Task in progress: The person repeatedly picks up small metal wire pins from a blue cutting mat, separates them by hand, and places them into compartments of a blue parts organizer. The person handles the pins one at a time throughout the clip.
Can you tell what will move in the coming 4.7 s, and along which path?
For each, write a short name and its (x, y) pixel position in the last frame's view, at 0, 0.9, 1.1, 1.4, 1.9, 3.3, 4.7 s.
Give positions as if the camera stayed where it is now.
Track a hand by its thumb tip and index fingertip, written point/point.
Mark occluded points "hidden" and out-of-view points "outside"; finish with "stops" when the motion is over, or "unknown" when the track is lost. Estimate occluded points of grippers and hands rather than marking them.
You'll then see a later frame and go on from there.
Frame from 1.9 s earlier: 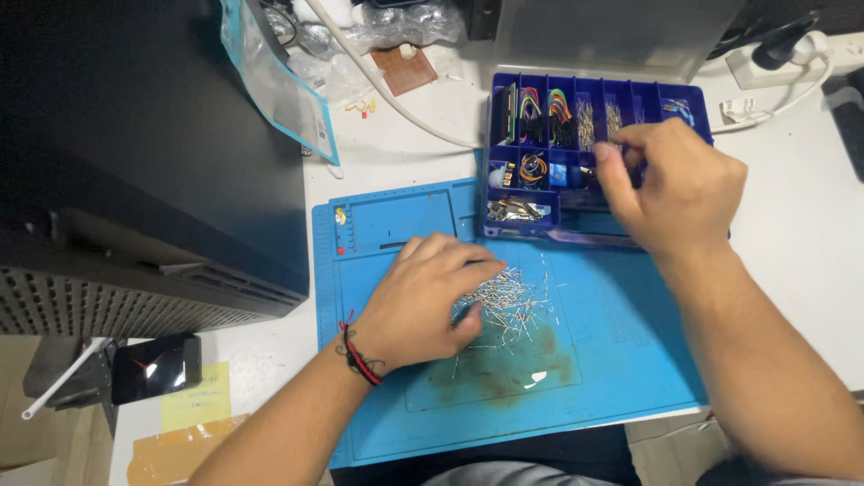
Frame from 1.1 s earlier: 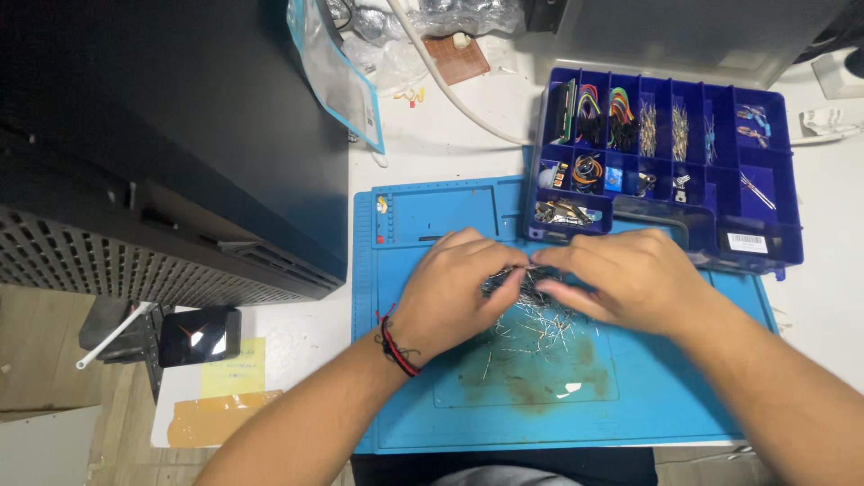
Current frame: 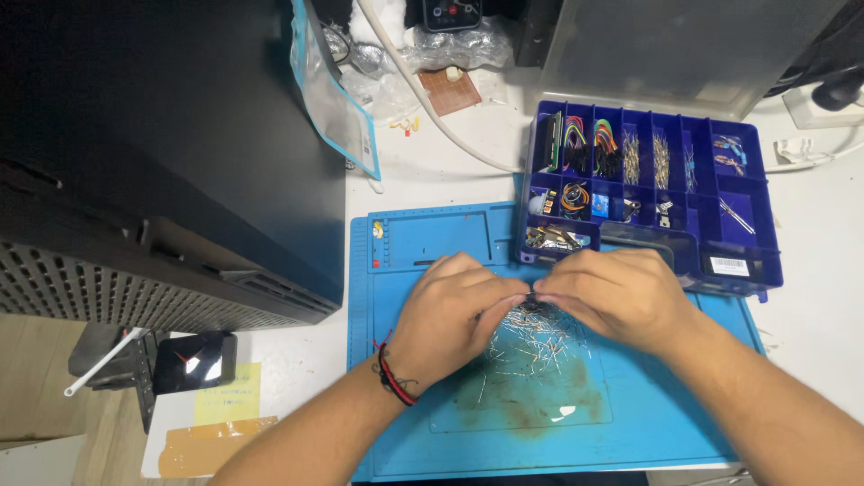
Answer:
thin metal wire pin: (532, 296) (530, 300) (534, 292) (531, 293) (540, 312) (594, 189) hidden
left hand: (514, 298)/(530, 289) (518, 304)/(527, 298) (514, 303)/(523, 296) (522, 298)/(526, 269) (536, 314)/(532, 303) (467, 242)/(473, 238) (391, 225)/(418, 261)
right hand: (544, 289)/(541, 290) (543, 289)/(538, 296) (552, 279)/(544, 285) (541, 302)/(541, 286) (544, 315)/(547, 312) (614, 205)/(626, 217) (489, 376)/(497, 385)

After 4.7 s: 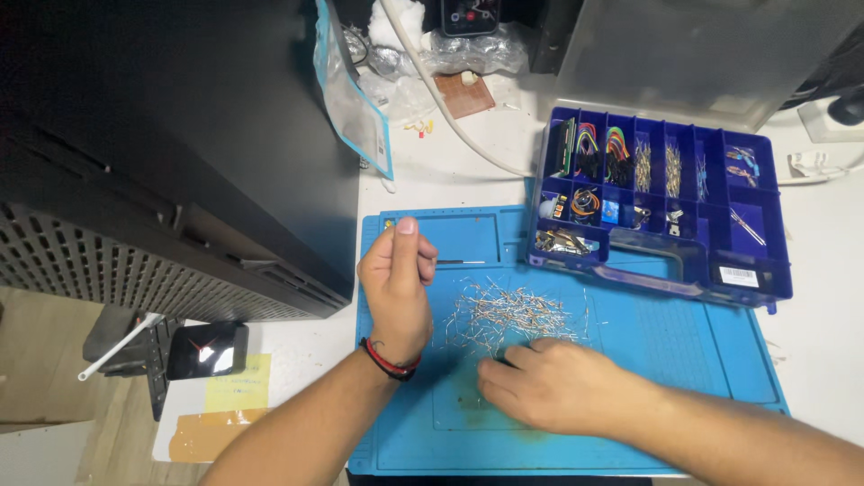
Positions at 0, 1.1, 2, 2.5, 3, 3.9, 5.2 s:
thin metal wire pin: hidden (531, 285) (539, 297) (544, 302) (541, 304) (542, 302) (540, 296)
left hand: (406, 222)/(431, 259) (523, 288)/(529, 281) (531, 296)/(537, 293) (541, 306)/(540, 298) (535, 305)/(540, 300) (537, 309)/(534, 300) (535, 301)/(540, 295)
right hand: (496, 375)/(503, 384) (538, 295)/(537, 283) (539, 299)/(552, 309) (540, 300)/(549, 304) (542, 304)/(551, 309) (539, 303)/(549, 305) (545, 295)/(549, 293)

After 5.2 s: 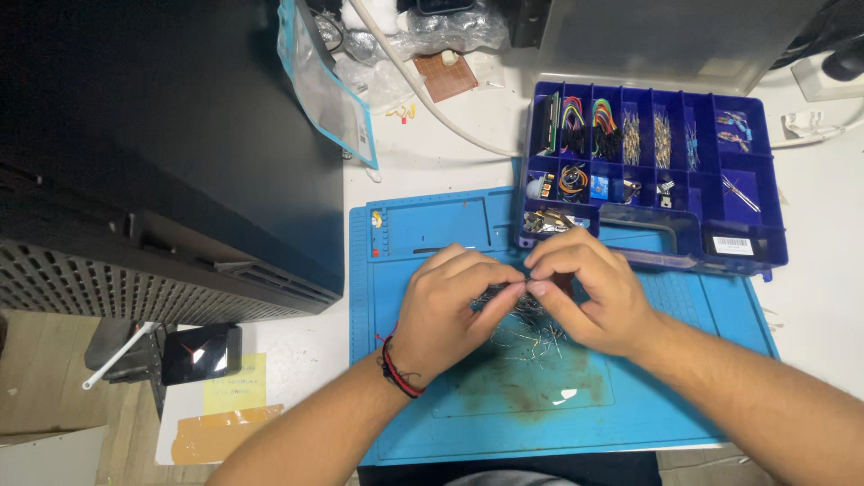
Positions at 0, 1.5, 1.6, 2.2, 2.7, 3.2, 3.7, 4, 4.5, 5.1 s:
thin metal wire pin: (527, 279) (524, 262) (523, 269) (528, 280) hidden hidden hidden hidden hidden hidden
left hand: (521, 285)/(525, 278) (509, 270)/(517, 264) (511, 275)/(521, 267) (515, 284)/(522, 276) (516, 286)/(516, 282) (504, 273)/(507, 274) (443, 239)/(467, 247) (480, 289)/(488, 271) (482, 290)/(477, 291) (511, 303)/(503, 292)
right hand: (531, 278)/(535, 276) (543, 267)/(543, 254) (532, 273)/(531, 257) (541, 267)/(537, 276) (710, 114)/(723, 102) (729, 116)/(741, 72) (518, 314)/(516, 294) (514, 333)/(505, 275) (523, 312)/(522, 300) (517, 301)/(531, 298)

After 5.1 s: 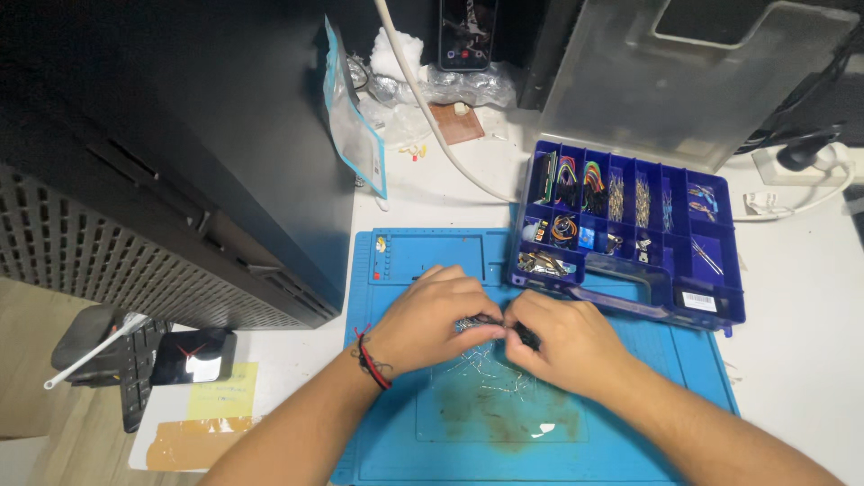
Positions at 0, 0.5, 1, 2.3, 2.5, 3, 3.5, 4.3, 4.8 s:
thin metal wire pin: (505, 325) (504, 320) (508, 316) (516, 303) (516, 304) (516, 305) (519, 297) (522, 314) (521, 312)
left hand: (499, 334)/(493, 322) (500, 313)/(501, 316) (502, 316)/(506, 313) (504, 302)/(509, 300) (504, 303)/(508, 300) (506, 302)/(511, 302) (499, 292)/(506, 294) (513, 313)/(521, 310) (513, 312)/(519, 308)
right hand: (504, 333)/(517, 332) (500, 327)/(512, 320) (507, 325)/(514, 322) (516, 314)/(521, 306) (514, 310)/(521, 302) (524, 301)/(522, 310) (546, 303)/(553, 297) (530, 306)/(527, 318) (522, 309)/(528, 316)

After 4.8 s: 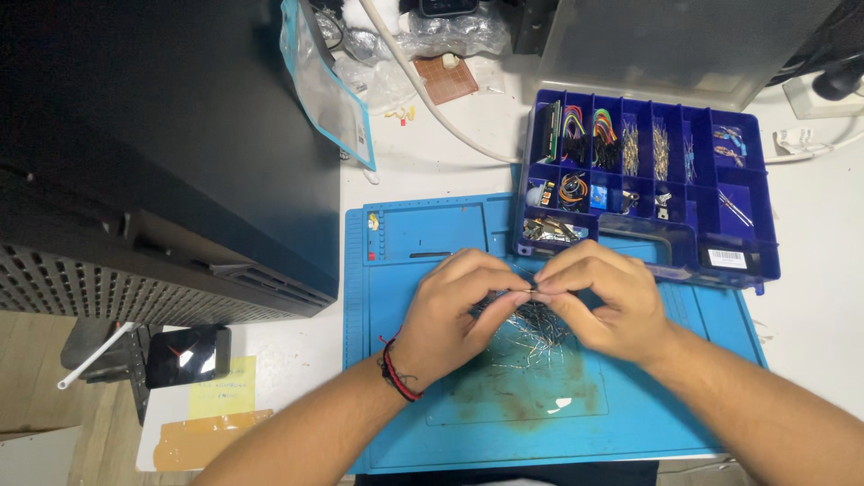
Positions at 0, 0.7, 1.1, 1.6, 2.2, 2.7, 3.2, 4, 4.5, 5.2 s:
thin metal wire pin: (532, 290) (532, 297) (532, 298) (530, 289) (531, 286) (526, 280) (529, 273) (528, 276) (532, 290) (654, 143)
left hand: (523, 292)/(530, 287) (528, 301)/(530, 297) (531, 302)/(530, 291) (525, 296)/(535, 286) (521, 292)/(527, 286) (512, 284)/(525, 280) (508, 279)/(514, 273) (513, 280)/(514, 263) (519, 293)/(521, 276) (486, 252)/(499, 256)
right hand: (534, 286)/(540, 294) (530, 292)/(535, 299) (528, 294)/(533, 299) (531, 287)/(537, 278) (536, 278)/(533, 281) (536, 267)/(534, 275) (540, 271)/(535, 261) (536, 287)/(543, 248) (517, 314)/(520, 252) (636, 166)/(676, 106)

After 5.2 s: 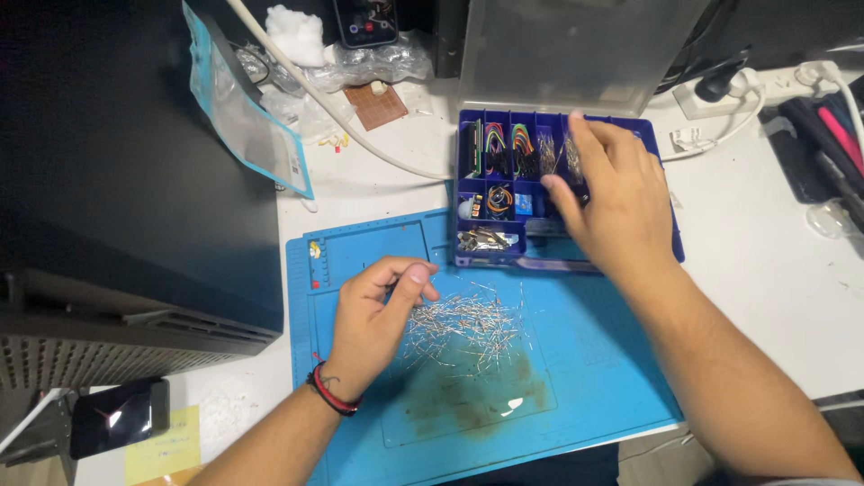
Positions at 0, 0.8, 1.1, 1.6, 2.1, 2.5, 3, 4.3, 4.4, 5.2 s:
thin metal wire pin: hidden hidden hidden hidden hidden (458, 297) (466, 295) (472, 302) (472, 302) (475, 310)
left hand: (422, 267)/(436, 270) (421, 276)/(422, 269) (424, 300)/(421, 285) (416, 296)/(413, 295) (421, 295)/(414, 309) (450, 297)/(442, 300) (453, 299)/(458, 290) (461, 306)/(469, 301) stops
right hand: (550, 173)/(574, 118) (483, 279)/(515, 274) (473, 359)/(507, 332) (460, 340)/(505, 331) (461, 335)/(499, 331) (469, 297)/(459, 277) (475, 296)/(471, 293) (474, 307)/(477, 305) stops

